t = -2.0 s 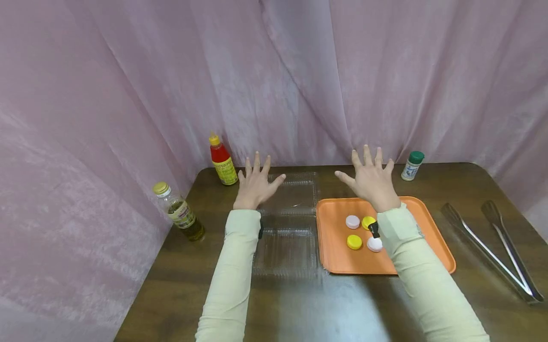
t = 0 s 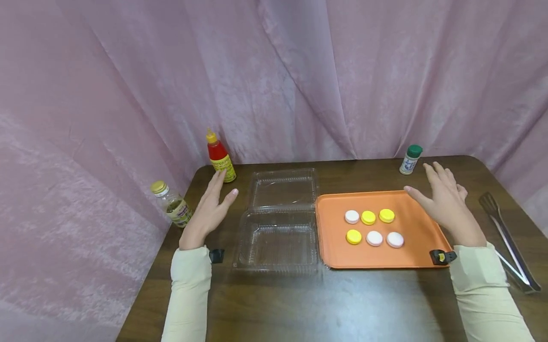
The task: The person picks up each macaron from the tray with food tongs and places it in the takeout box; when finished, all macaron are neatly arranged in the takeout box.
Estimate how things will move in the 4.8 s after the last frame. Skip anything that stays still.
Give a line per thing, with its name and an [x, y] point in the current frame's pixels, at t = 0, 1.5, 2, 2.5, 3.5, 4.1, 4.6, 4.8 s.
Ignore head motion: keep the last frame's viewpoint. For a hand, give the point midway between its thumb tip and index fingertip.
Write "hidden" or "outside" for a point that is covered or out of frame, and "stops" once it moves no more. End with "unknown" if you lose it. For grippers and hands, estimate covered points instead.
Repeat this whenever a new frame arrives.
metal food tongs: [505, 243] hidden hidden [496, 220] [456, 220] [434, 224] stops

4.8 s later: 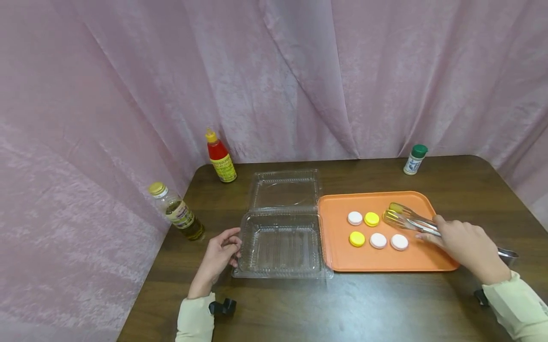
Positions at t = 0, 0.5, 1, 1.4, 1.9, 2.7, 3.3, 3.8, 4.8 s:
metal food tongs: [437, 229] [431, 218] [415, 212] [400, 211] [381, 213] [348, 210] [317, 218] [307, 227] [304, 230]
yellow macaron: [390, 217] [386, 206] [372, 200] [358, 200] [337, 204] [303, 204] [273, 218] [269, 231] [269, 237]
right hand: [424, 233] [421, 222] [405, 218] [389, 217] [370, 220] [339, 215] [307, 223] [299, 234] [293, 233]

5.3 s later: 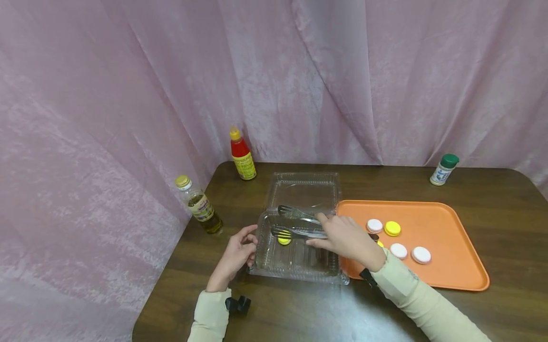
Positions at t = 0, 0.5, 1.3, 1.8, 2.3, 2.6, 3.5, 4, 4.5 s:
metal food tongs: [320, 228] [337, 217] [391, 222] [418, 232] [436, 242] [439, 242] [442, 238] [424, 225] [401, 213]
yellow macaron: [392, 228] [392, 228] [392, 228] [392, 228] [392, 228] [392, 228] [394, 223] [376, 212] [355, 203]
right hand: [312, 234] [327, 223] [377, 222] [405, 233] [423, 243] [425, 245] [427, 239] [411, 230] [388, 220]

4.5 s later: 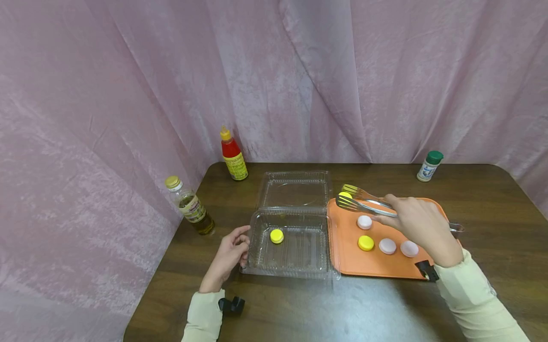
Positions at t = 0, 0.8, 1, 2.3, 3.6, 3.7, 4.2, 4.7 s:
metal food tongs: [389, 209] [366, 215] [357, 220] [330, 233] [337, 225] [342, 221] [359, 212] [381, 207]
yellow macaron: [344, 199] [323, 206] [314, 213] [294, 232] stops
right hand: [377, 215] [355, 222] [346, 227] [320, 236] [325, 227] [329, 223] [346, 214] [366, 211]

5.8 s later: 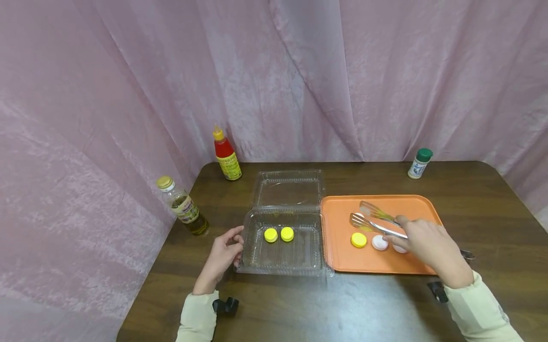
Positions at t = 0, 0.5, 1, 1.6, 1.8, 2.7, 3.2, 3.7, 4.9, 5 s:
metal food tongs: [401, 229] [398, 230] [395, 227] [378, 211] [374, 210] [352, 226] [348, 229] [341, 228] stops
pale pink macaron: [357, 219] [357, 219] [354, 215] [337, 201] [332, 201] [308, 223] [306, 229] [303, 232] stops
right hand: [387, 234] [385, 235] [382, 229] [365, 216] [360, 215] [340, 230] [334, 234] stops

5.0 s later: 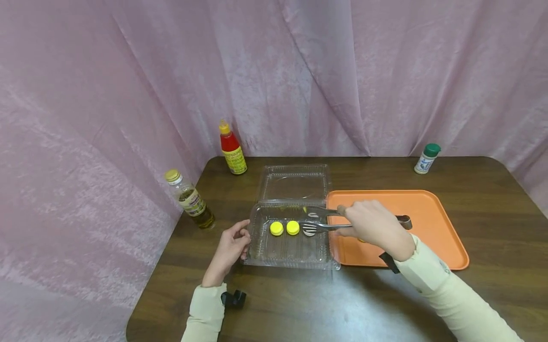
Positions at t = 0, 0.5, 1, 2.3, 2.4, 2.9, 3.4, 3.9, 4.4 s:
metal food tongs: [349, 219] [358, 222] [376, 228] [439, 254] [444, 256] [461, 265] [461, 264] [463, 257] [442, 238]
pale pink macaron: [407, 239] [407, 239] [407, 239] [407, 239] [407, 239] [407, 239] [408, 239] [409, 232] [386, 216]
right hand: [337, 226] [347, 227] [363, 233] [423, 251] [427, 253] [443, 261] [444, 262] [445, 256] [423, 240]

